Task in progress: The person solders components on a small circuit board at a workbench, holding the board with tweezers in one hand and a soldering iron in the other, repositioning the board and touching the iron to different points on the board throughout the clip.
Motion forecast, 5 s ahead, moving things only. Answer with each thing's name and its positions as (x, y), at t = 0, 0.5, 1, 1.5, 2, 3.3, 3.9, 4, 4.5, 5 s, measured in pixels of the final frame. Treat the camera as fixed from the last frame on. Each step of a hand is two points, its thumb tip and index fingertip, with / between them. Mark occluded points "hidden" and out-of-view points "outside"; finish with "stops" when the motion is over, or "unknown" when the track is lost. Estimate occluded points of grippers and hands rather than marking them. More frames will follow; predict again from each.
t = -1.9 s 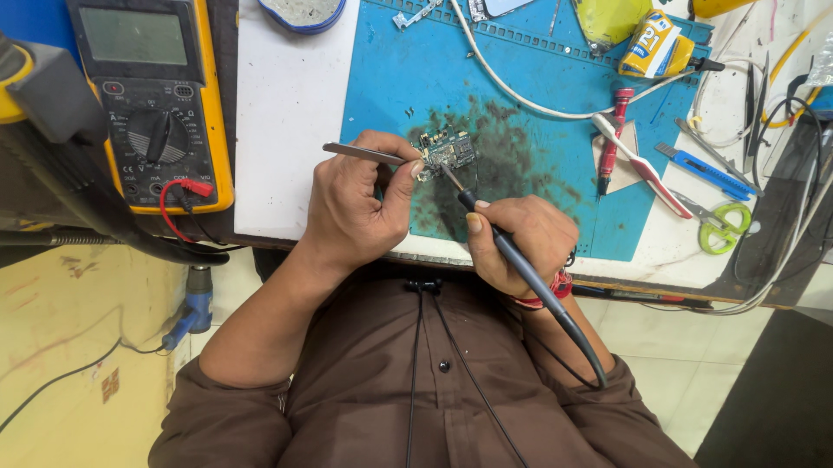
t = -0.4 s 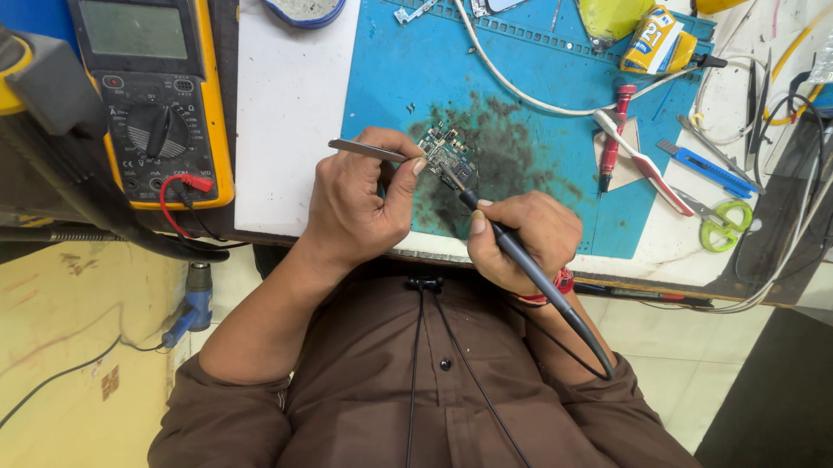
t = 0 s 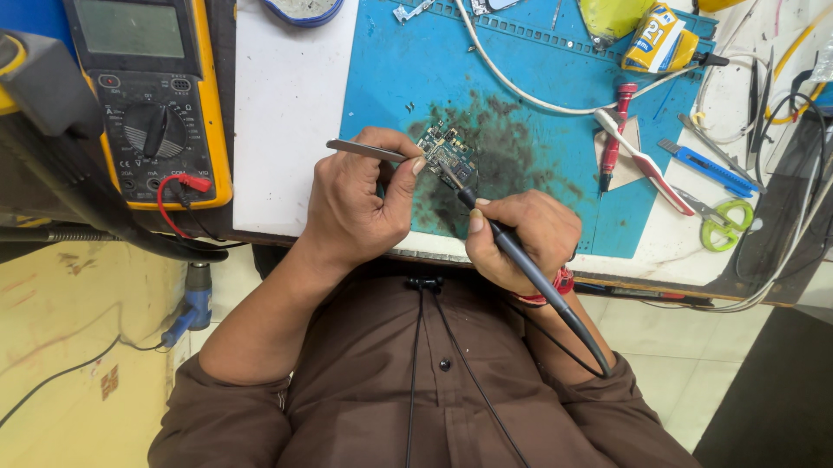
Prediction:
metal tweezers: (377, 152) (374, 153) (370, 150) (370, 150) (371, 150) (370, 149) (366, 140) (365, 140) (367, 150) (368, 152)
blue-grey soldering iron: (521, 257) (524, 246) (517, 261) (512, 265) (511, 264) (512, 266) (488, 190) (492, 188) (520, 258) (515, 266)
left hand: (419, 159)/(408, 154) (419, 157)/(409, 153) (416, 152)/(404, 150) (416, 152)/(406, 148) (418, 152)/(406, 150) (416, 152)/(406, 148) (411, 143)/(403, 140) (409, 142)/(401, 140) (413, 151)/(403, 147) (414, 154)/(404, 149)
right hand: (479, 210)/(487, 207) (488, 200)/(507, 189) (475, 215)/(485, 211) (469, 215)/(477, 209) (470, 216)/(478, 210) (469, 219)/(477, 213) (456, 182)/(474, 147) (466, 171)/(484, 137) (483, 209)/(485, 199) (471, 219)/(478, 213)

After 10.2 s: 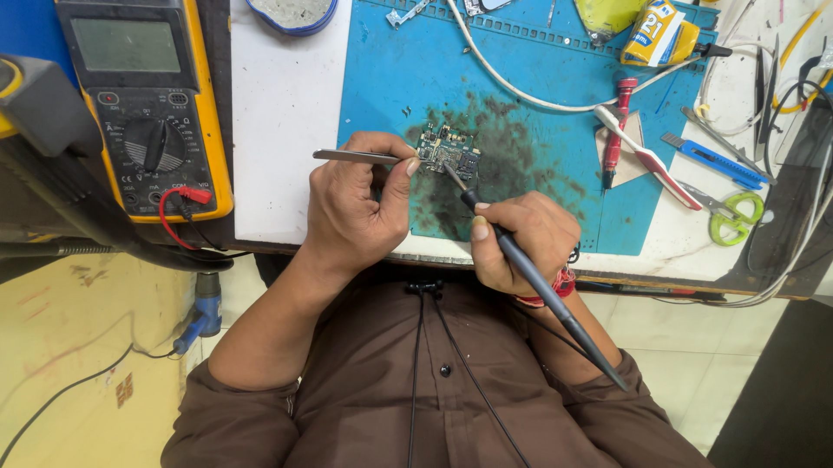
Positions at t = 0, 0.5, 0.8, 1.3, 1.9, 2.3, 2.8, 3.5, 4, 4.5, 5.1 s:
blue-grey soldering iron: (525, 264) (521, 261) (498, 208) (500, 220) (524, 266) (517, 266) stops
right hand: (479, 213)/(489, 209) (479, 212)/(486, 208) (475, 181)/(490, 147) (480, 176)/(498, 166) (476, 214)/(485, 205) stops

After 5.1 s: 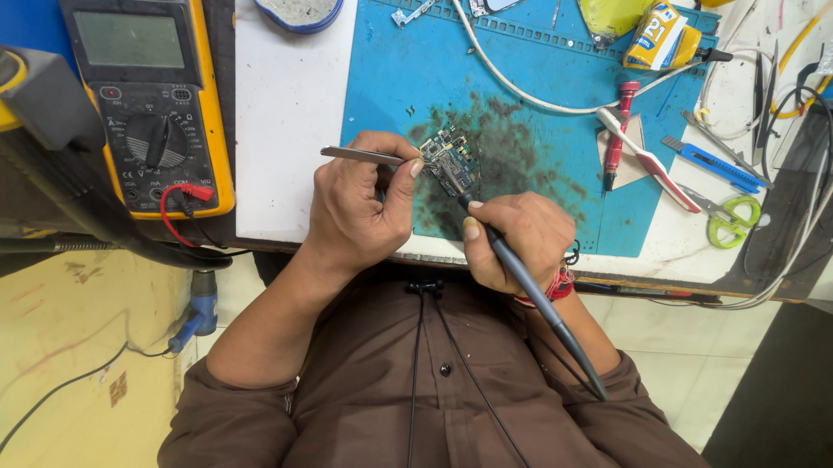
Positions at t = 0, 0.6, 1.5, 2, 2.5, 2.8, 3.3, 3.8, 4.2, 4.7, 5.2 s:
blue-grey soldering iron: (515, 266) (515, 272) (514, 270) (517, 270) (513, 246) (482, 208) (508, 196) (517, 220) (525, 269) stops
right hand: (471, 215)/(480, 206) (469, 219)/(476, 212) (468, 218)/(475, 211) (470, 216)/(477, 209) (480, 187)/(485, 167) (460, 188)/(459, 151) (481, 179)/(517, 140) (493, 185)/(512, 173) (483, 224)/(491, 222) stops

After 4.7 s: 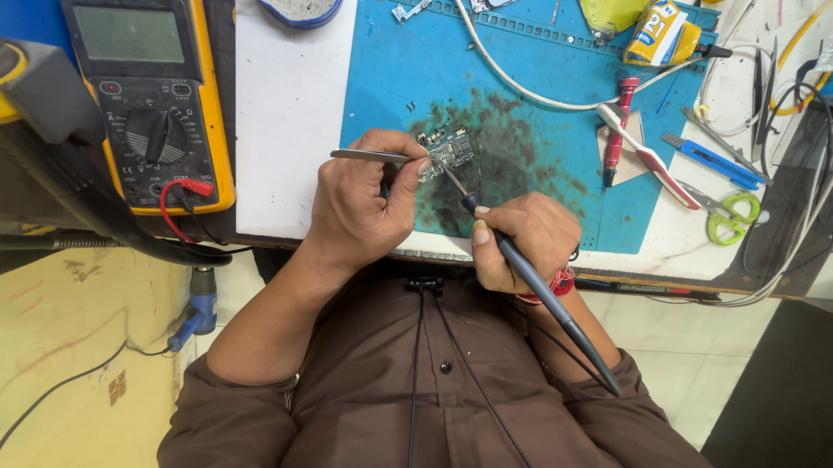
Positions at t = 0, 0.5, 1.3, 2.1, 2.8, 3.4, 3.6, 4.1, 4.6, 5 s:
blue-grey soldering iron: (522, 265) (523, 264) (522, 265) (484, 214) (531, 239) (535, 261) (536, 260) (531, 260) (533, 253) (552, 247)
right hand: (480, 219)/(488, 217) (481, 218)/(488, 216) (481, 219)/(489, 216) (476, 179)/(467, 155) (502, 197)/(507, 174) (493, 214)/(502, 211) (493, 214)/(502, 210) (492, 216)/(500, 211) (499, 211)/(508, 200) (515, 206)/(521, 192)

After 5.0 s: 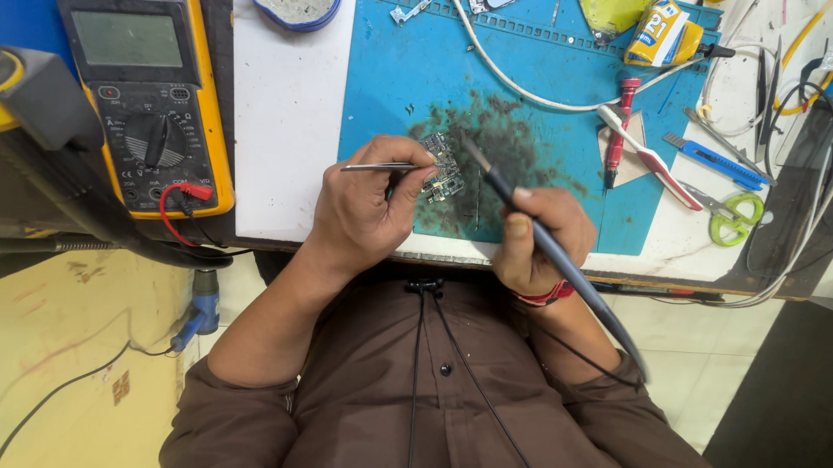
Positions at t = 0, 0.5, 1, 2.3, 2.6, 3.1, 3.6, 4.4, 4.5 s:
blue-grey soldering iron: (553, 248) (544, 264) stops
right hand: (515, 208)/(522, 193) (496, 219)/(506, 213) stops

